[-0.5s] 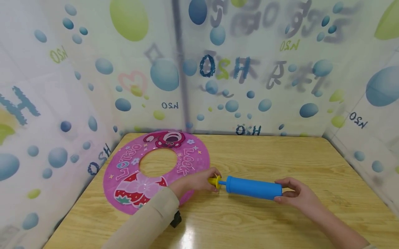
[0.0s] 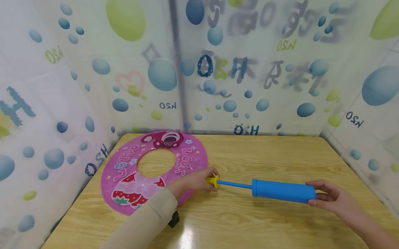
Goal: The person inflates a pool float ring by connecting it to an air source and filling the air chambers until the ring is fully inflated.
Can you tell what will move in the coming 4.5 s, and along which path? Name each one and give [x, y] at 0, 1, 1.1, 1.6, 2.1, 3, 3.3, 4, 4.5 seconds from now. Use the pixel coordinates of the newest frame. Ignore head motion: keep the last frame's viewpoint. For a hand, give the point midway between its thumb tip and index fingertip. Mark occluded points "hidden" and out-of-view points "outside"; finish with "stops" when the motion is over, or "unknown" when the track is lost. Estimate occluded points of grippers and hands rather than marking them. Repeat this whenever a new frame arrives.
blue hand air pump with yellow nozzle: [269, 190] [250, 190] [246, 190] [238, 188] [257, 188] [271, 184] [259, 185] [237, 183] [253, 185]
right hand: [303, 191] [274, 194] [268, 193] [260, 192] [285, 190] [305, 184] [288, 185] [258, 185] [279, 185]

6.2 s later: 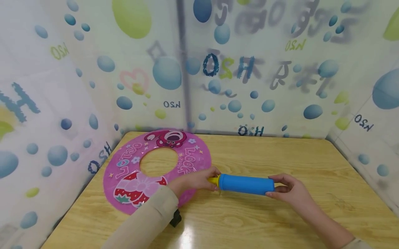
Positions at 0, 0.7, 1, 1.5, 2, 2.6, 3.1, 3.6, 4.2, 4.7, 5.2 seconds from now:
blue hand air pump with yellow nozzle: [242, 184] [260, 184] [273, 184] [273, 187] [253, 185] [243, 183] [261, 181] [280, 183] [262, 184] [243, 182] [246, 184]
right hand: [264, 185] [290, 183] [310, 181] [309, 188] [278, 185] [264, 184] [291, 179] [319, 181] [292, 183] [264, 181] [268, 187]

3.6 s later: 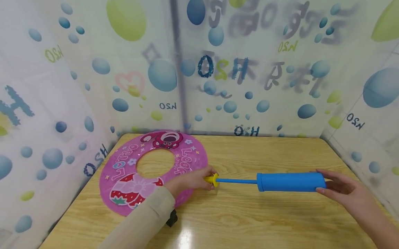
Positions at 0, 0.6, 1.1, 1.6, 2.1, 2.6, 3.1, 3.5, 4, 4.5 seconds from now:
blue hand air pump with yellow nozzle: [274, 182] [257, 183] [239, 181] [241, 184] [263, 184] [275, 186] [256, 185] [243, 184] [241, 185] [261, 186]
right hand: [312, 178] [286, 181] [259, 180] [263, 185] [295, 184] [311, 185] [284, 187] [265, 186] [262, 187] [290, 187]

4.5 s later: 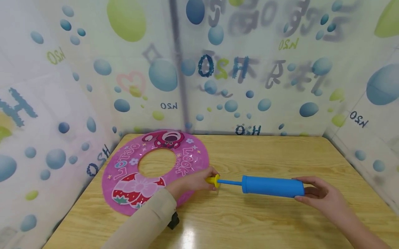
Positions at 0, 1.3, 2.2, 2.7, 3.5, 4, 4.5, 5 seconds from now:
blue hand air pump with yellow nozzle: [262, 185] [260, 186] [245, 183] [260, 182] [273, 183] [254, 182] [238, 182] [244, 179]
right hand: [292, 187] [289, 190] [268, 186] [290, 183] [310, 181] [282, 182] [259, 181] [268, 177]

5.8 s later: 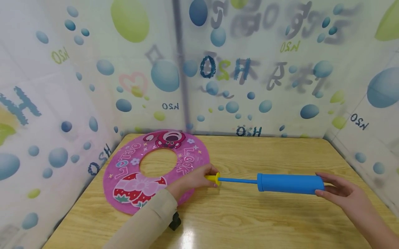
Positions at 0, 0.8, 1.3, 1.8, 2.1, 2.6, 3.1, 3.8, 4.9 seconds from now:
blue hand air pump with yellow nozzle: [274, 183] [258, 183] [242, 182] [249, 183] [263, 184] [276, 187] [262, 189] [242, 186] [277, 192]
right hand: [311, 182] [287, 184] [265, 183] [274, 183] [294, 184] [314, 186] [292, 192] [264, 189] [315, 194]

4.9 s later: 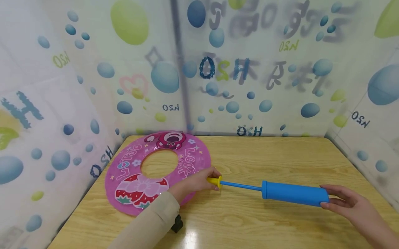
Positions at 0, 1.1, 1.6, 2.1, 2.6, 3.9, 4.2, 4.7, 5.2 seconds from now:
blue hand air pump with yellow nozzle: [278, 192] [243, 185] [241, 184] [251, 186] [274, 189] [247, 185] [241, 186] [248, 186] [268, 187]
right hand: [317, 193] [266, 186] [262, 185] [277, 187] [310, 190] [271, 185] [262, 187] [273, 185] [300, 187]

